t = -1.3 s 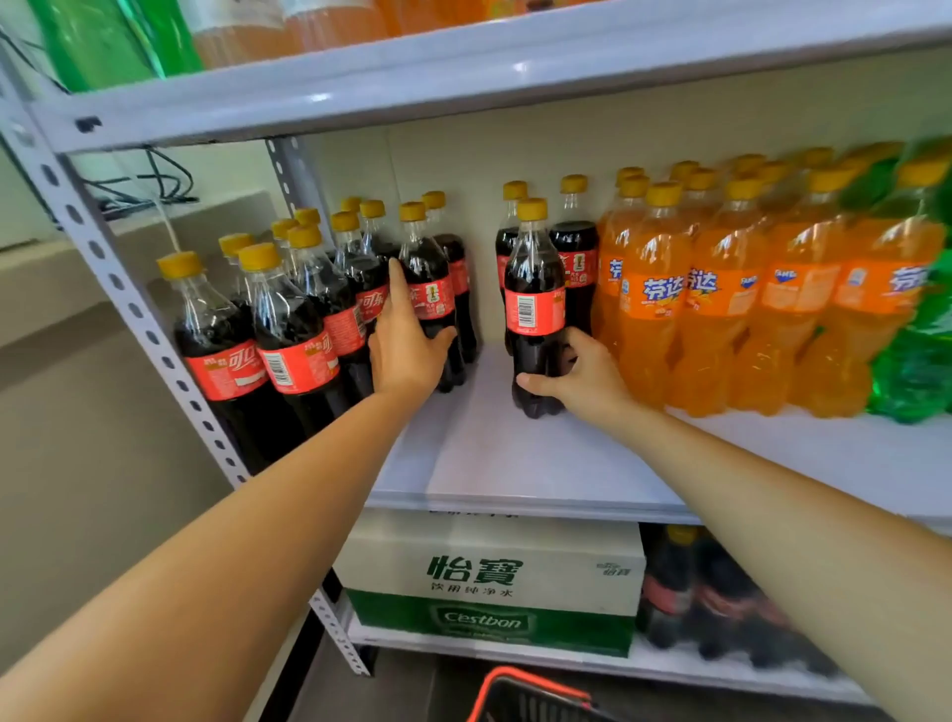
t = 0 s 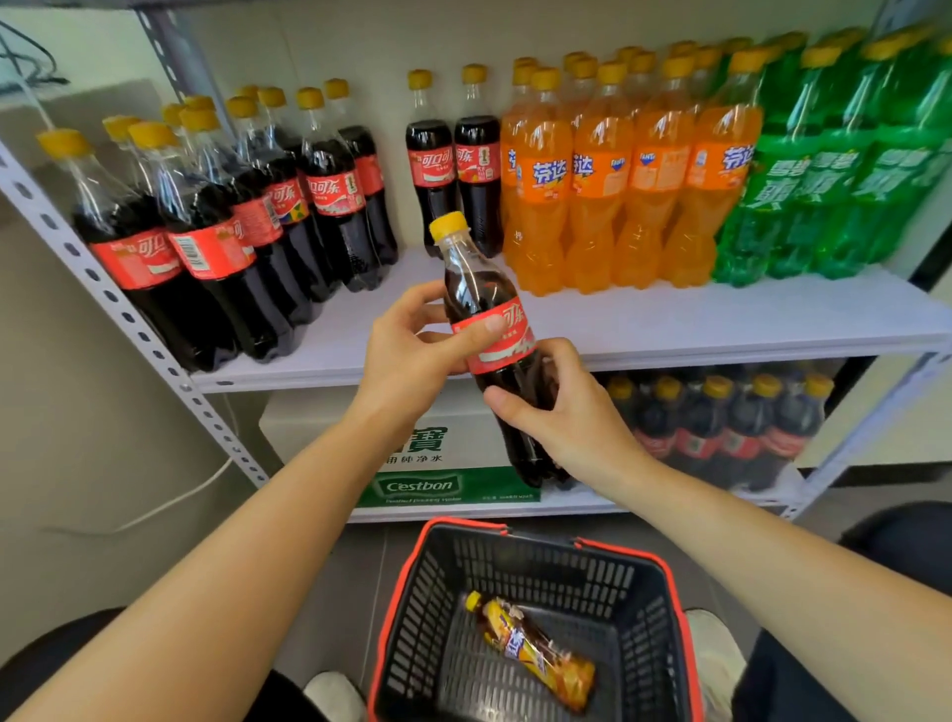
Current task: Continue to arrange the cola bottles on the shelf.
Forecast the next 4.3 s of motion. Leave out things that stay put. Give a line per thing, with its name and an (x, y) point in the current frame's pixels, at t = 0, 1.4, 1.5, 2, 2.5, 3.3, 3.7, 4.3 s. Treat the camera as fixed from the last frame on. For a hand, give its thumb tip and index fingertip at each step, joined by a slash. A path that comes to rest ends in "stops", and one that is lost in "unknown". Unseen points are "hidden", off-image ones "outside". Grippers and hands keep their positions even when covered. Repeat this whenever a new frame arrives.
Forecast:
cola bottle with yellow cap: (498, 351) (500, 373) (500, 382) (496, 404) (512, 406) (536, 413) (518, 444) (583, 392)
left hand: (497, 320)/(470, 286) (493, 323)/(468, 288) (457, 296)/(455, 288) (437, 297)/(449, 286) (507, 353)/(506, 315) (476, 361)/(489, 348) (478, 351)/(475, 328) (540, 510)/(533, 462)
right hand: (484, 391)/(516, 359) (487, 432)/(525, 374) (486, 441)/(524, 379) (506, 365)/(485, 368) (485, 431)/(503, 364) (508, 450)/(516, 371) (509, 450)/(501, 399) (605, 381)/(590, 367)

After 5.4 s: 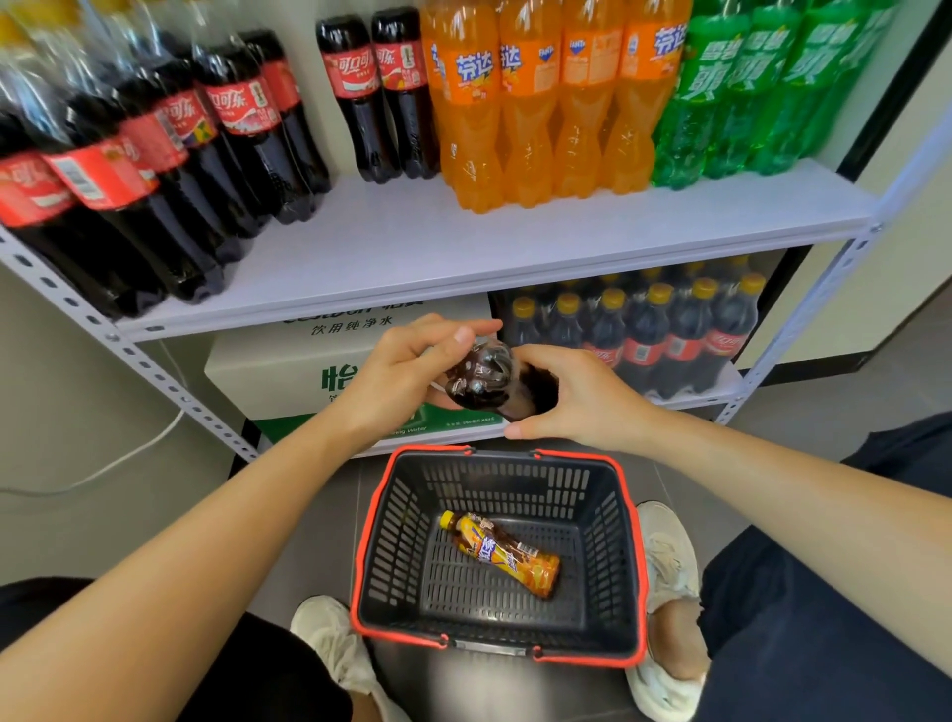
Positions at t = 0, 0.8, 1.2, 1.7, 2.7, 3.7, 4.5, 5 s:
cola bottle with yellow cap: (500, 378) (504, 371) (498, 326) (501, 226) (322, 159) (223, 127) stops
cola bottle with yellow cap: (354, 76) (354, 76) (354, 76) (354, 76) (354, 76) (354, 76) (353, 82) (372, 132)
left hand: (468, 334)/(498, 325) (454, 330)/(456, 286) (474, 362)/(447, 282) (466, 316)/(446, 258) (269, 257)/(266, 243) (319, 222)/(316, 212) (384, 150)/(356, 139) (409, 223)/(393, 193)
right hand: (501, 427)/(497, 368) (491, 386)/(495, 334) (492, 332)/(493, 289) (517, 208)/(504, 220) (364, 226)/(359, 189) (365, 152)/(370, 125) (448, 157)/(435, 124) (372, 166)/(384, 109)

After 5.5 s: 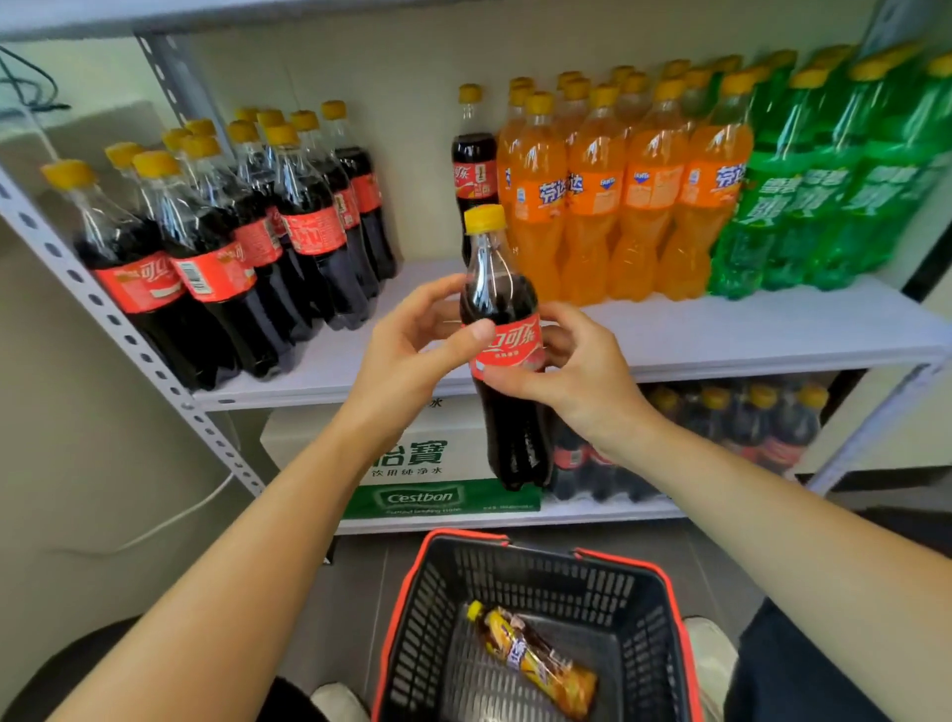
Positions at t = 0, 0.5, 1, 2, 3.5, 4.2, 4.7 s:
cola bottle with yellow cap: (506, 350) (507, 384) (504, 374) (514, 396) (530, 437) (552, 425) (601, 407)
left hand: (487, 327)/(478, 285) (463, 339)/(481, 312) (479, 344)/(480, 314) (478, 358)/(491, 318) (508, 388)/(514, 355) (504, 416)/(503, 387) (547, 479)/(541, 433)
right hand: (484, 378)/(510, 316) (530, 361)/(480, 408) (533, 357)/(495, 370) (527, 366)/(492, 389) (514, 456)/(511, 383) (541, 426)/(540, 375) (617, 393)/(601, 390)

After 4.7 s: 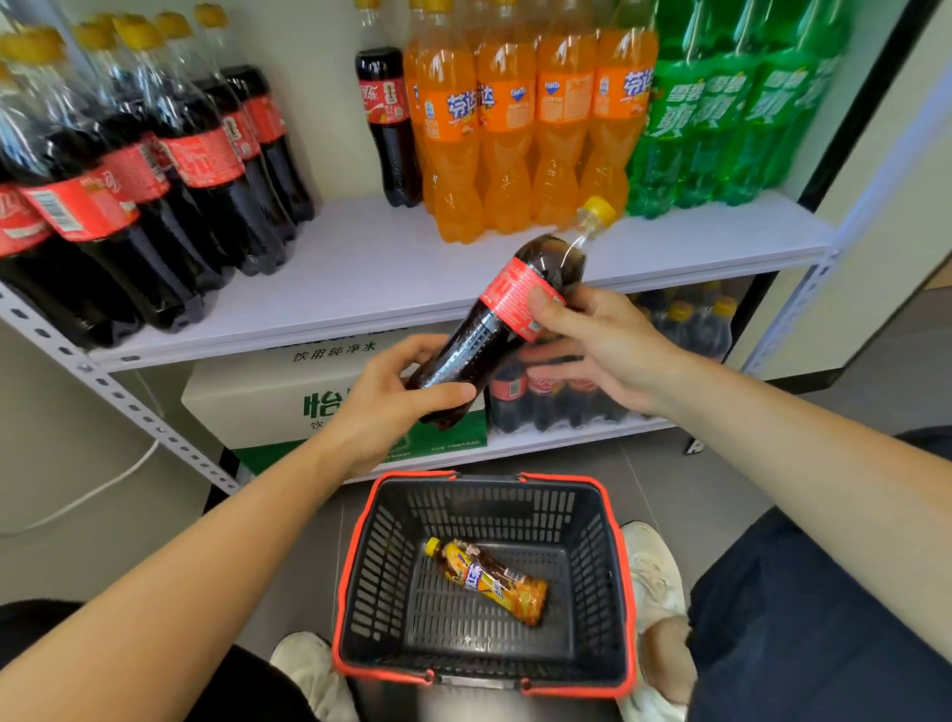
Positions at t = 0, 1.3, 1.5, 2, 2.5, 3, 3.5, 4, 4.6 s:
cola bottle with yellow cap: (512, 313) (516, 357) (513, 341) (468, 286) (315, 230) (199, 217) (179, 180) (166, 183) (166, 183)
left hand: (470, 394)/(465, 354) (455, 327)/(448, 273) (461, 364)/(458, 322) (455, 368)/(438, 324) (310, 290)/(287, 254) (155, 257)/(103, 222) (169, 299)/(76, 257) (218, 322)/(171, 278) (396, 176)/(370, 162)
right hand: (530, 301)/(520, 306) (507, 376)/(499, 334) (499, 350)/(494, 314) (465, 306)/(470, 308) (399, 265)/(363, 161) (287, 259)/(269, 201) (195, 262)/(225, 235) (278, 235)/(285, 216) (443, 184)/(479, 125)

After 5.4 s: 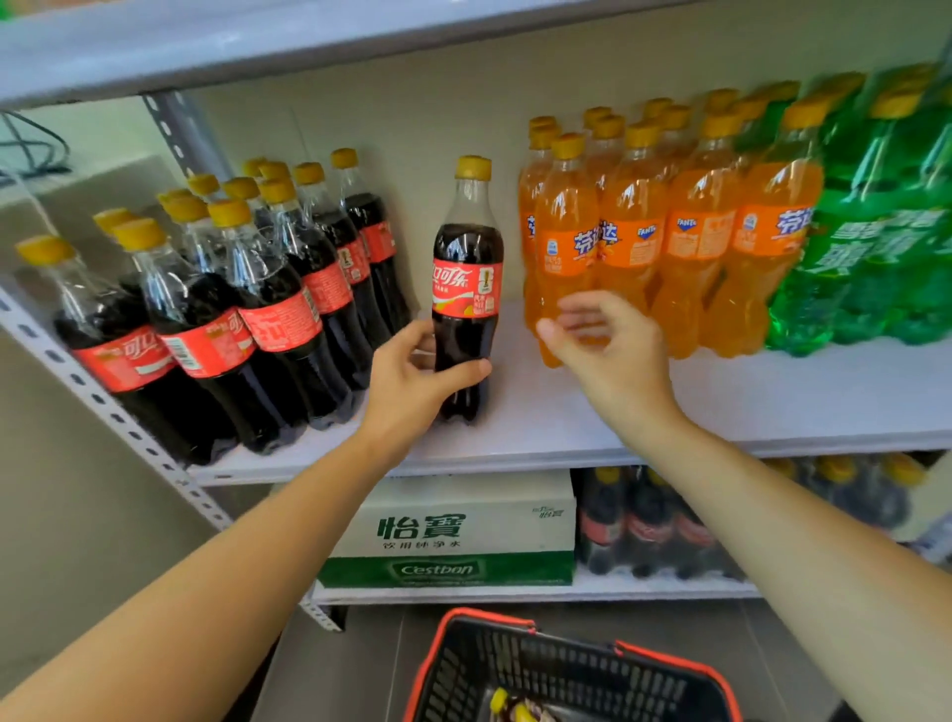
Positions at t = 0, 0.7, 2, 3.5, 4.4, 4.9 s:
cola bottle with yellow cap: (466, 292) (516, 384) (543, 350) (479, 338) (519, 331) (523, 355)
left hand: (487, 368)/(464, 337) (491, 451)/(509, 429) (438, 398)/(441, 372) (387, 335)/(402, 327) (519, 332)/(486, 263) (471, 311)/(493, 286)
right hand: (542, 324)/(562, 301) (544, 321)/(537, 303) (595, 292)/(594, 274) (594, 354)/(603, 299) (513, 392)/(530, 286) (519, 407)/(526, 308)

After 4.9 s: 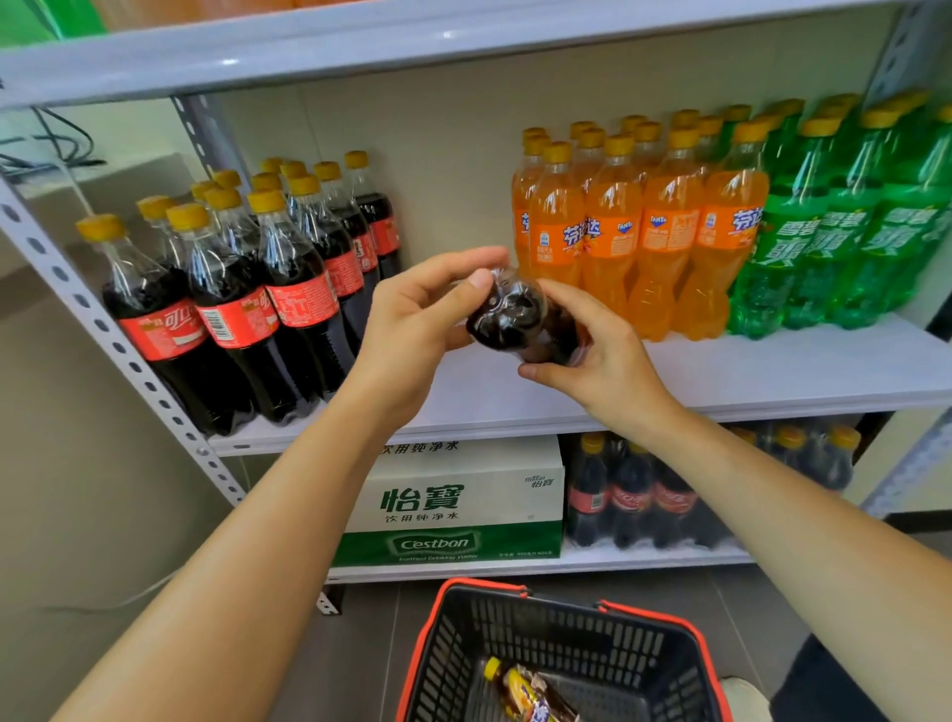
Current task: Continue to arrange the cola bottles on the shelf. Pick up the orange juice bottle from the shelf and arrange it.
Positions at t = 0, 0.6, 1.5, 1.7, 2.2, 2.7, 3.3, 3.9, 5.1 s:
cola bottle with yellow cap: (525, 320) (533, 299) (504, 306) (470, 311) (437, 325) (409, 275) (412, 229) stops
orange Fanta bottle: (556, 243) (556, 243) (556, 243) (556, 243) (556, 243) (556, 243) (556, 243) (556, 243) (549, 264)
left hand: (484, 280)/(502, 260) (500, 297)/(481, 255) (496, 400)/(477, 361) (444, 381)/(426, 345) (399, 351)/(371, 304) (412, 393)/(401, 358) (426, 418)/(417, 392) (427, 401)/(419, 391) (570, 282)/(544, 271)
right hand: (519, 371)/(526, 285) (523, 353)/(537, 269) (511, 284)/(503, 266) (498, 290)/(492, 306) (473, 362)/(462, 287) (417, 321)/(426, 283) (401, 270)/(422, 249) (428, 310)/(443, 255) (556, 357)/(579, 311)

